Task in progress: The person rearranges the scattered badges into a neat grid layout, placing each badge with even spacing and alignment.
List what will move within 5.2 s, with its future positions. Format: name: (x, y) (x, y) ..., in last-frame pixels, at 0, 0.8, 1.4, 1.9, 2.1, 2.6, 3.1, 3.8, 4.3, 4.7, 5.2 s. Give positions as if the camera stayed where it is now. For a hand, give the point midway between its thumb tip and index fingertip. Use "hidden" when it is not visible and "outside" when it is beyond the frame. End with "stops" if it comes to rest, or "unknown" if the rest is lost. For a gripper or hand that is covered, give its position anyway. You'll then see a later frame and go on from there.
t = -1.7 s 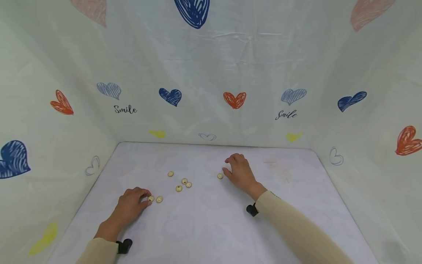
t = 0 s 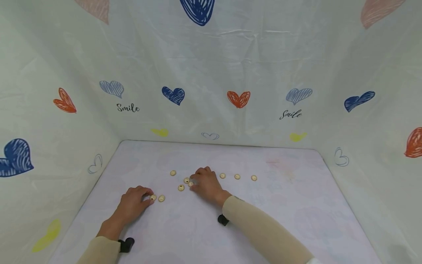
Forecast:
small round gold badge: (191, 184) (191, 184) (191, 185) (192, 186) (197, 186) (217, 189) (225, 193) stops
right hand: (187, 184) (187, 186) (188, 186) (190, 188) (196, 188) (216, 192) (223, 195) stops

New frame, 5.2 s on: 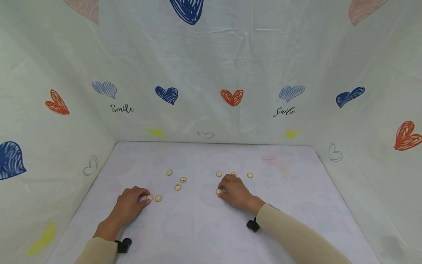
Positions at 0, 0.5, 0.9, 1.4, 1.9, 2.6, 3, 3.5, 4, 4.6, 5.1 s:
right hand: (216, 194) (216, 194) (216, 193) (216, 192) (217, 192) (218, 192) (218, 192) (218, 192) (231, 180) (218, 190) (217, 190)

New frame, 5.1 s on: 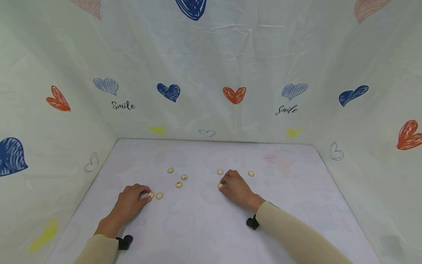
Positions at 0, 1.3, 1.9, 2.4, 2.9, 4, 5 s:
small round gold badge with dark mark: (185, 177) (185, 177) (185, 177) (184, 177) (184, 177) (185, 177) (218, 178)
right hand: (218, 188) (204, 170) (182, 175) (181, 177) (180, 178) (183, 178) (216, 180)

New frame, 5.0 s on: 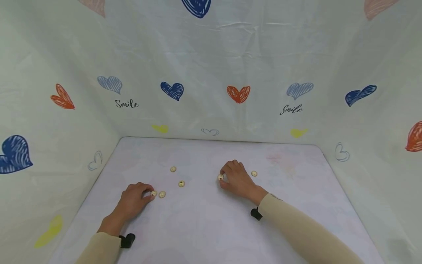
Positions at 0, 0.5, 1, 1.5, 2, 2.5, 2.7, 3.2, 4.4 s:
small round gold badge with dark mark: (221, 177) (235, 182) (239, 184) stops
right hand: (219, 179) (235, 185) (239, 187) (238, 188) (239, 188) (238, 189) (238, 189) (238, 189) (234, 178)

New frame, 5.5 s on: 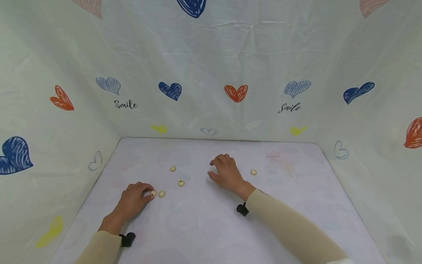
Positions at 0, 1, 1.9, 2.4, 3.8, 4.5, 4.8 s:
small round gold badge with dark mark: (181, 183) (180, 183) (180, 184) (181, 184) (183, 183) (197, 181) (210, 179)
right hand: (208, 170) (179, 181) (177, 185) (177, 185) (184, 185) (195, 182) (209, 181)

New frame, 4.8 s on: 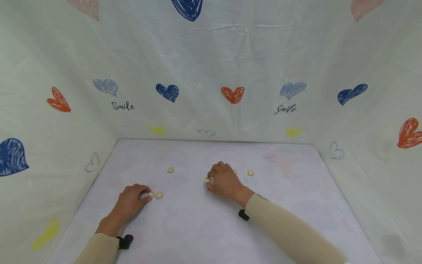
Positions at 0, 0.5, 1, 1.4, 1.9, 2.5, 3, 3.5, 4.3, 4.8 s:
small round gold badge with dark mark: (207, 180) (233, 180) (253, 182) stops
right hand: (206, 182) (231, 182) (253, 184) (254, 187) stops

